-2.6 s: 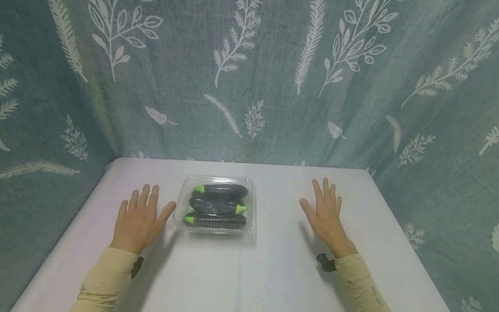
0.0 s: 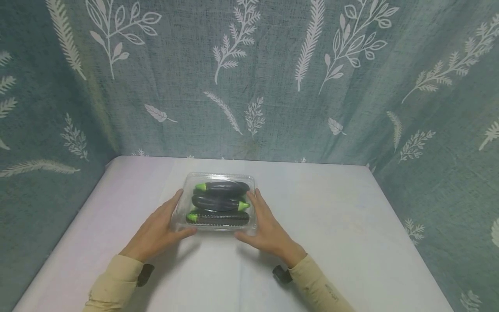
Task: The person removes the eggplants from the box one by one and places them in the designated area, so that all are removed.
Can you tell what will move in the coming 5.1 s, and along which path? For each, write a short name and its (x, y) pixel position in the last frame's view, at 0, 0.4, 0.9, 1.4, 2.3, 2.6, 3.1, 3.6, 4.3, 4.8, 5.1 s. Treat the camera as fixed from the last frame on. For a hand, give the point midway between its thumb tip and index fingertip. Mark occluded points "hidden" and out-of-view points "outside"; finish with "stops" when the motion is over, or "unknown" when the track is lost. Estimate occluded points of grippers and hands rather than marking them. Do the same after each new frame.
left hand: (183, 208) (187, 207) (188, 207) (188, 205) (188, 204) (188, 203) (188, 203) (188, 204) (181, 191) (180, 177) (182, 172)
right hand: (235, 212) (235, 210) (237, 210) (238, 211) (241, 211) (243, 211) (245, 210) (246, 209) (249, 197) (256, 180) (255, 173)

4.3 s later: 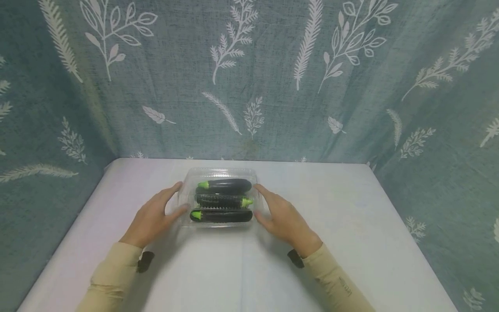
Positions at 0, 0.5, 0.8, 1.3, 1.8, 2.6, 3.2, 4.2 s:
clear plastic clamshell box: (221, 198) (222, 197) (222, 196) (222, 193) (222, 189) stops
left hand: (180, 194) (179, 179) (181, 173) (184, 167) (186, 162) (184, 164) (179, 176) (178, 199)
right hand: (249, 198) (255, 180) (254, 173) (254, 169) (255, 164) (254, 165) (262, 169) (266, 167)

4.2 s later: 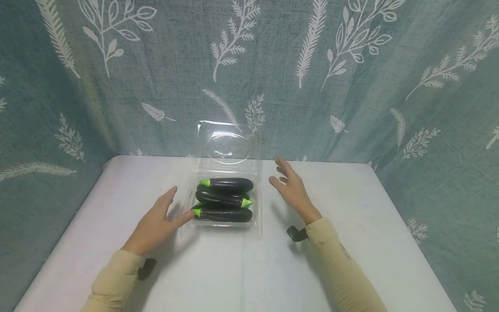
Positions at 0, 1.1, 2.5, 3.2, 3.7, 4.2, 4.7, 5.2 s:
dark purple eggplant with green stem: (222, 214) (222, 214) (222, 214) (223, 213) (222, 207) (224, 200) (236, 189) (254, 183)
left hand: (178, 198) (186, 206) unknown
right hand: (267, 166) (217, 207) (212, 211) (213, 211) (211, 207) (213, 198) (227, 183) (247, 175)

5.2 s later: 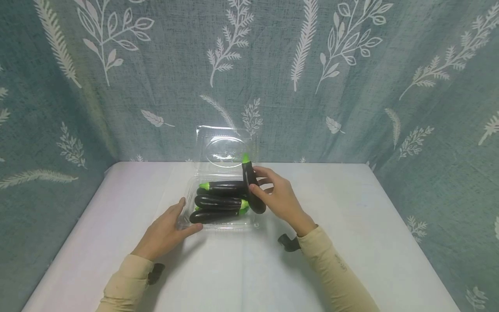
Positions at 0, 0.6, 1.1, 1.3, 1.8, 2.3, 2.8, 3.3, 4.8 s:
dark purple eggplant with green stem: (252, 185) (271, 184) (288, 184) (290, 185) (291, 187) (290, 191) stops
right hand: (244, 177) (263, 177) (276, 181) (279, 183) (279, 185) (279, 187) (279, 189) (278, 191) (273, 188)

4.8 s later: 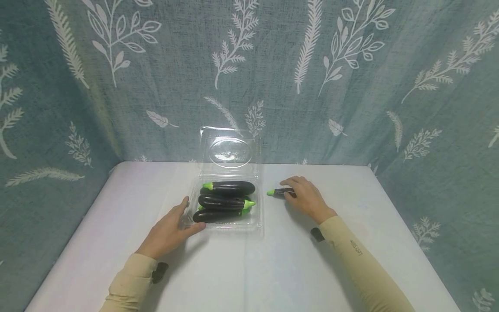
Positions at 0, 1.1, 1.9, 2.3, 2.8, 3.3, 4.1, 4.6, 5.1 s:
dark purple eggplant with green stem: (226, 203) (226, 203) (226, 203) (226, 202) (226, 205) (226, 204) (227, 195) (237, 185) (253, 180)
right hand: (276, 189) (239, 187) (216, 198) (214, 201) (214, 204) (213, 203) (219, 194) (230, 183) (246, 180)

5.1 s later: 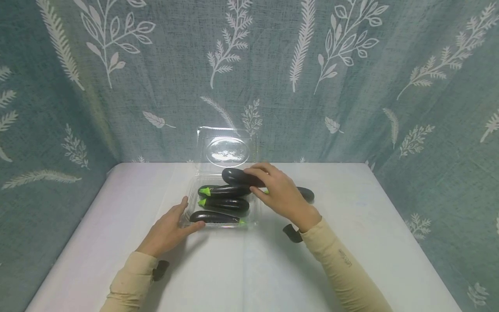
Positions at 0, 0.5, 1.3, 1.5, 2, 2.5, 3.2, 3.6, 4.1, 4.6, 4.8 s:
dark purple eggplant with green stem: (249, 179) (273, 178) (291, 185) (292, 189) (290, 198) stops
right hand: (242, 179) (265, 177) (282, 185) (283, 189) (279, 199) (279, 201) (282, 201) (283, 201) (281, 200) (280, 198) (279, 196)

